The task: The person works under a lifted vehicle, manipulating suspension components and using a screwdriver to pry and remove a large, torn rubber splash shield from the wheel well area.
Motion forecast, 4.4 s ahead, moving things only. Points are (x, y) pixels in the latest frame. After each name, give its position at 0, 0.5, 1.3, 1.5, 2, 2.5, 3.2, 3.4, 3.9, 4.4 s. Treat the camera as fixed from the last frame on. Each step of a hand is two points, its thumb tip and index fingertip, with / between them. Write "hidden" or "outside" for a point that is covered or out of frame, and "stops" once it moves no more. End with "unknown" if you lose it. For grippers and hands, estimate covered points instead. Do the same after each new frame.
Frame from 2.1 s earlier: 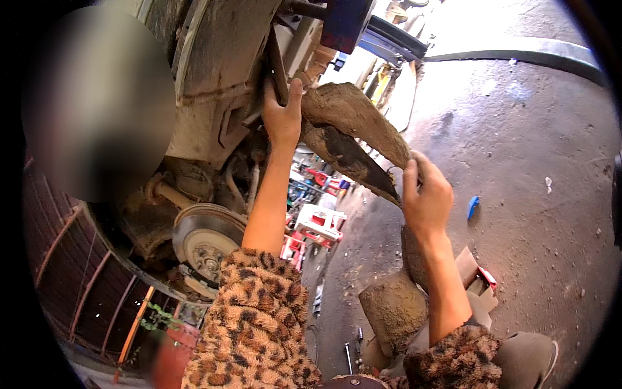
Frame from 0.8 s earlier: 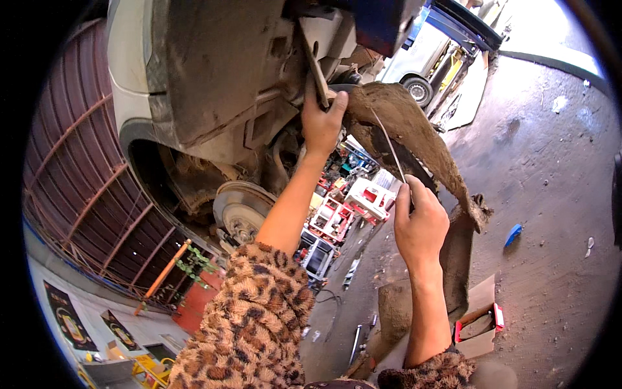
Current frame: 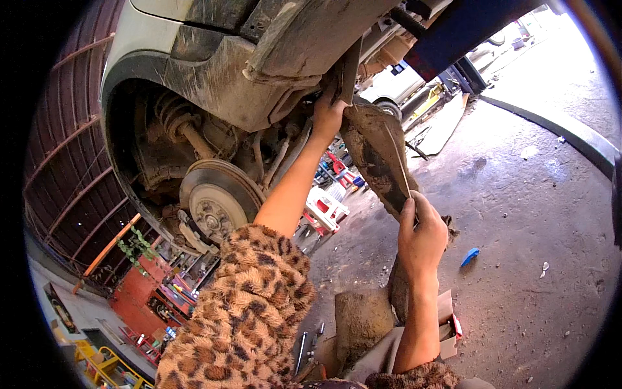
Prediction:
torn muddy rubber splash shield: (384, 160) (377, 157) (381, 133) (389, 131) (395, 137) (421, 173) (425, 169) (424, 172) (442, 185) (378, 128)
flat metal forked pry tool: (401, 165) (407, 161) (403, 116) (397, 114) (389, 117) (369, 75) (386, 71) (379, 72) (366, 75) (382, 80)
left hand: (347, 97)/(342, 81) (340, 99)/(343, 87) (340, 81)/(336, 69) (338, 81)/(335, 72) (331, 77)/(330, 67) (331, 79)/(331, 64) (339, 82)/(337, 68) (339, 82)/(337, 70) (340, 80)/(338, 66) (337, 84)/(334, 69)
right hand: (412, 201)/(414, 193) (416, 196)/(415, 189) (418, 148)/(412, 144) (409, 147)/(401, 140) (402, 146)/(396, 136) (380, 101)/(370, 98) (385, 103)/(377, 98) (379, 104)/(372, 99) (380, 101)/(373, 102) (407, 108)/(404, 102)

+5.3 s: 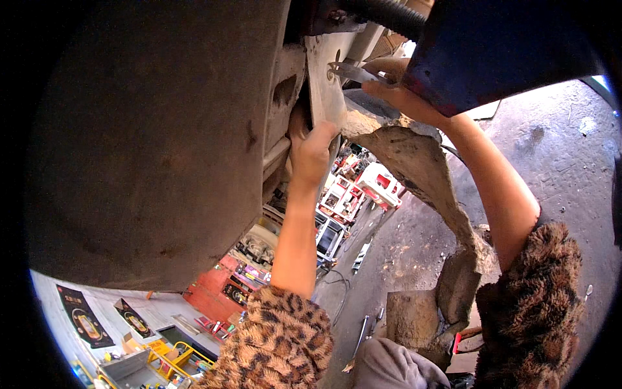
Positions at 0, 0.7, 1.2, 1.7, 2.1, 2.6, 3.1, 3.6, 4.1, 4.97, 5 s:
torn muddy rubber splash shield: (423, 170) (421, 171) (421, 172) (427, 168) (432, 165) (426, 172) (422, 172) (448, 180) (440, 193) (449, 171) (445, 174)
flat metal forked pry tool: (358, 74) (358, 77) (359, 73) (356, 61) (357, 58) (357, 75) (346, 72) (548, 189) (546, 290) (536, 292) (534, 290)
left hand: (333, 123)/(328, 99) (331, 123)/(326, 92) (333, 120)/(323, 94) (334, 118)/(327, 92) (334, 120)/(328, 92) (336, 125)/(334, 102) (335, 122)/(330, 102) (361, 111)/(337, 76) (372, 113)/(348, 92) (405, 116)/(384, 107) (399, 122)/(382, 111)
right hand: (366, 87)/(367, 69) (363, 88)/(368, 70) (371, 82)/(372, 68) (372, 66)/(367, 45) (371, 65)/(366, 53) (368, 80)/(370, 76) (375, 83)/(373, 79) (543, 194)/(544, 199) (554, 267)/(553, 269) (546, 272)/(544, 273) (544, 271)/(543, 272)

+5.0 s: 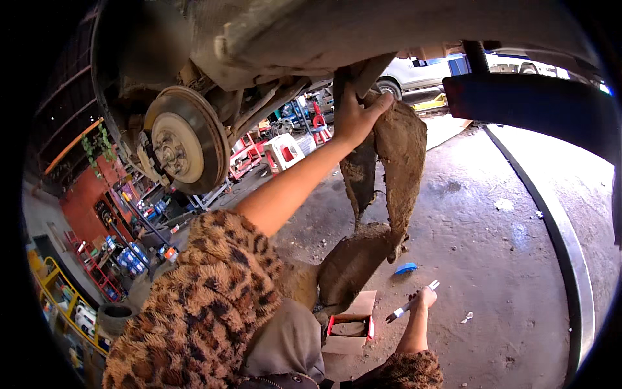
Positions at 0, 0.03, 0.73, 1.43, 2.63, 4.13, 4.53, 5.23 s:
torn muddy rubber splash shield: (394, 160) (389, 162) (384, 154) (381, 154) (357, 120) (304, 104) (289, 105) (294, 106)
flat metal forked pry tool: (412, 302) (410, 299) (440, 294) (428, 290) (401, 347) hidden hidden hidden
left hand: (390, 99)/(368, 83) (380, 100)/(363, 84) (344, 45)/(337, 31) (344, 37)/(344, 27) (368, 40)/(370, 43) (370, 33)/(373, 27) (360, 35)/(365, 27) (362, 33)/(369, 28)
right hand: (425, 289)/(423, 289) (424, 287)/(422, 287) (458, 282)/(458, 282) (448, 276)/(447, 275) (412, 323)/(406, 324) (328, 63)/(335, 54) (309, 49)/(320, 43) (312, 47)/(318, 39)

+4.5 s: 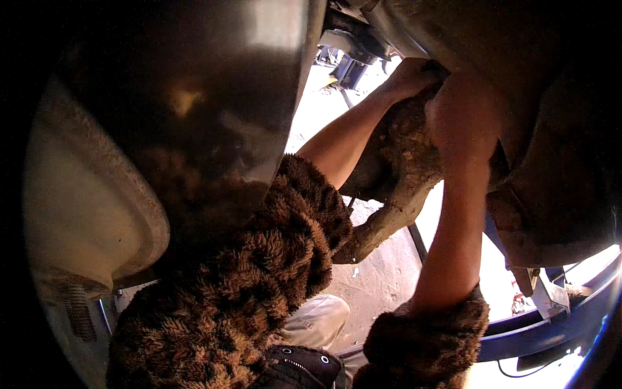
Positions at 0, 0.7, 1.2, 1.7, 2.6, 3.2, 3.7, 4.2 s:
torn muddy rubber splash shield: (406, 165) (407, 169) (403, 180) (448, 167) (375, 167) (429, 196) (419, 212) (419, 212)
flat metal forked pry tool: hidden hidden hidden (440, 108) (424, 106) (406, 164) (415, 144) (433, 70)
left hand: (446, 82)/(446, 68) (446, 80)/(444, 70) (439, 80)/(433, 66) (445, 84)/(435, 76) (421, 87)/(415, 78) (410, 126)/(407, 111) (430, 64)/(430, 63) (356, 92)/(358, 93)
right hand: (449, 93)/(456, 97) (445, 84)/(454, 83) (435, 94)/(439, 94) (419, 115)/(423, 117) (408, 118)/(415, 112) (400, 185)/(410, 168) (413, 168)/(409, 166) (441, 74)/(438, 73)

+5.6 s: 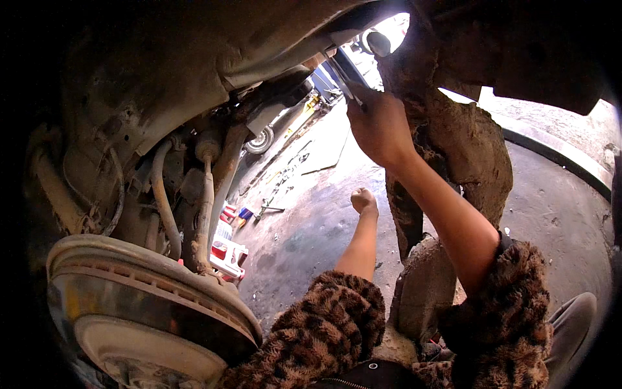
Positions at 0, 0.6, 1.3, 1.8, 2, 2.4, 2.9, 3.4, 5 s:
torn muddy rubber splash shield: (457, 156) (457, 156) (457, 156) (465, 159) (467, 176) (453, 160) (401, 162) (387, 163) (418, 168)
flat metal forked pry tool: (342, 83) (333, 76) (352, 129) (505, 221) (550, 214) (543, 206) (498, 207) (482, 213) (565, 238)
left hand: (360, 188)/(364, 192) (361, 195)/(364, 199) (353, 165)/(352, 162) (447, 51)/(416, 24) (432, 53)/(411, 30) (384, 57)/(378, 44) (320, 64)/(312, 61) (319, 63)/(306, 61) (337, 80)/(317, 80)
right hand: (350, 98)/(345, 81) (349, 106)/(342, 88) (390, 171)/(382, 146) (517, 251)/(518, 226) (529, 244)/(531, 221) (526, 241)/(527, 222) (502, 241)/(500, 222) (492, 241)/(490, 224) (556, 255)/(555, 256)

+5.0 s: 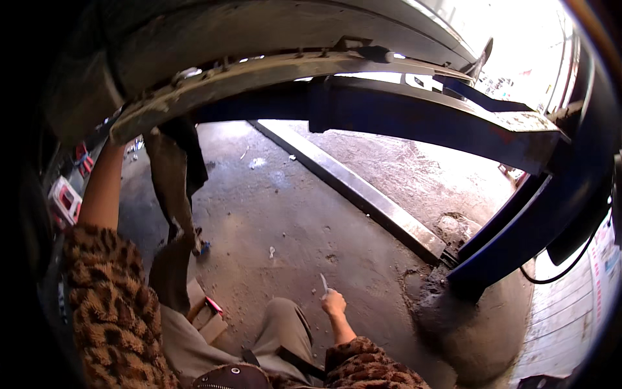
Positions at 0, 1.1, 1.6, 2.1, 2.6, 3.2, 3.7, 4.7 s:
torn muddy rubber splash shield: (173, 185) hidden hidden hidden (165, 235) (159, 195) (153, 188) (146, 185)
flat metal forked pry tool: (325, 285) (286, 320) (286, 320) (286, 320) hidden hidden hidden hidden
long screwdriver with dark green handle: hidden hidden hidden (274, 275) (220, 191) (178, 139) (177, 122) (171, 106)

